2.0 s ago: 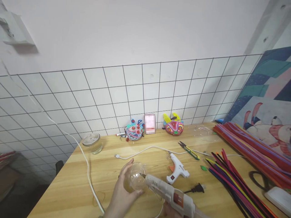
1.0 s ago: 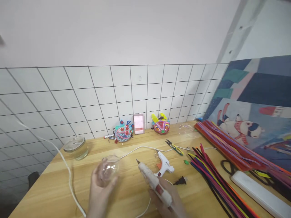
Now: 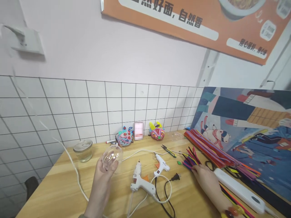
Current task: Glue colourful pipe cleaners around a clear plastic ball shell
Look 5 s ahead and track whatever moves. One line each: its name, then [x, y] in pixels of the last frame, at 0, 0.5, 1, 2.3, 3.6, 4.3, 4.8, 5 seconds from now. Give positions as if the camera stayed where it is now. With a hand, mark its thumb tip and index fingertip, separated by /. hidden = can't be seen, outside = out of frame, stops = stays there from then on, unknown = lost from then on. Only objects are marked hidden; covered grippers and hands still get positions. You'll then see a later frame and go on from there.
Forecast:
clear plastic ball shell: [112, 157] [119, 160] [126, 164] [131, 167] [130, 169] [130, 171] [132, 172] [132, 172]
pink pipe cleaner: hidden [181, 151] [144, 162] [144, 155] [149, 160] [141, 163] stops
left hand: [115, 158]/[109, 151] [120, 162]/[117, 154] [129, 173]/[122, 157] [132, 182]/[126, 158] [135, 177]/[126, 157] [133, 182]/[128, 159] [133, 183]/[131, 159] [135, 183]/[133, 160]
right hand: [194, 170]/[192, 173] [183, 154]/[180, 155] [144, 161]/[145, 167] [147, 152]/[148, 161] [144, 163]/[141, 153] [143, 161]/[144, 167] stops

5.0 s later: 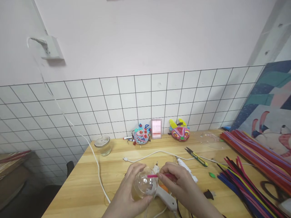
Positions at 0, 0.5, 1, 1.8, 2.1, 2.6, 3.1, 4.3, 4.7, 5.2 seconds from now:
clear plastic ball shell: [145, 182] [148, 182] [148, 183] [147, 185] [145, 184] [144, 183] [142, 181] [137, 171] [135, 168] [135, 168]
pink pipe cleaner: [158, 176] [158, 176] [159, 176] [159, 175] [159, 174] [158, 173] [155, 172] [150, 169] [147, 169] [147, 169]
left hand: [148, 197]/[146, 167] [149, 196]/[153, 172] [151, 196]/[156, 177] [148, 198]/[152, 177] [148, 194]/[148, 175] [148, 193]/[144, 175] [144, 191]/[139, 171] [132, 169]/[126, 161] [130, 163]/[124, 160] [129, 163]/[124, 161]
right hand: [159, 173]/[160, 182] [160, 174]/[162, 183] [161, 174]/[163, 182] [162, 173]/[161, 179] [162, 173]/[162, 180] [161, 174]/[159, 180] [160, 175]/[157, 181] [154, 177]/[152, 184] [150, 180]/[150, 188] [146, 182]/[146, 189]

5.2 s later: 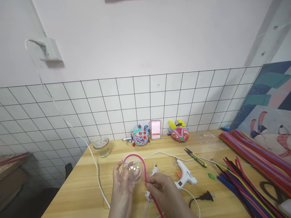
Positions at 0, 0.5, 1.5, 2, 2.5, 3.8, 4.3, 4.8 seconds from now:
clear plastic ball shell: [134, 170] [132, 169] [134, 171] [132, 169] [140, 177] stops
pink pipe cleaner: [145, 171] [143, 171] [145, 173] [143, 171] [153, 171] [152, 177] [152, 171] [149, 172]
left hand: [128, 165]/[123, 163] [125, 165]/[121, 164] [123, 167]/[124, 167] [122, 165]/[123, 164] [132, 184]/[122, 164] [145, 197]/[130, 161] [146, 194]/[132, 161] [146, 196]/[129, 161]
right hand: [145, 184]/[145, 191] [143, 189]/[143, 194] [137, 196]/[139, 207] [145, 213]/outside [149, 194]/[159, 152] [167, 175]/[166, 183] [169, 169]/[169, 178] [167, 170]/[168, 180]

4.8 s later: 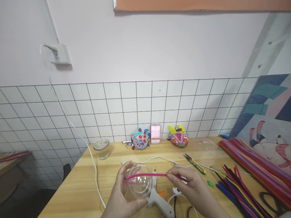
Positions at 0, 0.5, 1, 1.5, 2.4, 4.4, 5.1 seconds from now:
clear plastic ball shell: [140, 180] [140, 179] [138, 175] [135, 172] [136, 172] [157, 201] [152, 194]
pink pipe cleaner: [149, 174] [146, 170] [143, 164] [141, 161] [141, 160] [167, 165] [159, 184]
left hand: [145, 198]/[130, 163] [142, 197]/[131, 161] [134, 185]/[132, 160] [128, 172]/[129, 159] [130, 172]/[132, 164] [164, 217]/[152, 173] [155, 206]/[153, 173]
right hand: [167, 173]/[167, 183] [162, 175]/[162, 187] [157, 178]/[157, 190] [151, 184]/[151, 196] [147, 183]/[149, 196] [168, 169]/[168, 175] [166, 175]/[162, 169]

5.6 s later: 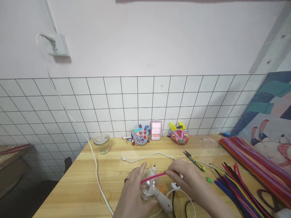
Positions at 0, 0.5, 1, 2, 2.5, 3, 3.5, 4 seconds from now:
clear plastic ball shell: [150, 185] [150, 182] [149, 181] [140, 171] [135, 169] stops
pink pipe cleaner: [155, 176] [152, 176] [150, 175] [140, 157] [135, 155] [134, 154] stops
left hand: [151, 199]/[147, 163] [154, 198]/[143, 160] [152, 196]/[140, 160] [135, 166]/[138, 159] [131, 163]/[133, 160] [130, 164]/[132, 163] [130, 167]/[131, 159] [129, 166]/[129, 158]
right hand: [165, 171]/[169, 181] [164, 171]/[169, 182] [162, 170]/[168, 183] [157, 171]/[154, 173] [150, 202]/[144, 188] [146, 196]/[144, 190] [154, 177]/[147, 169] [151, 181]/[143, 169]

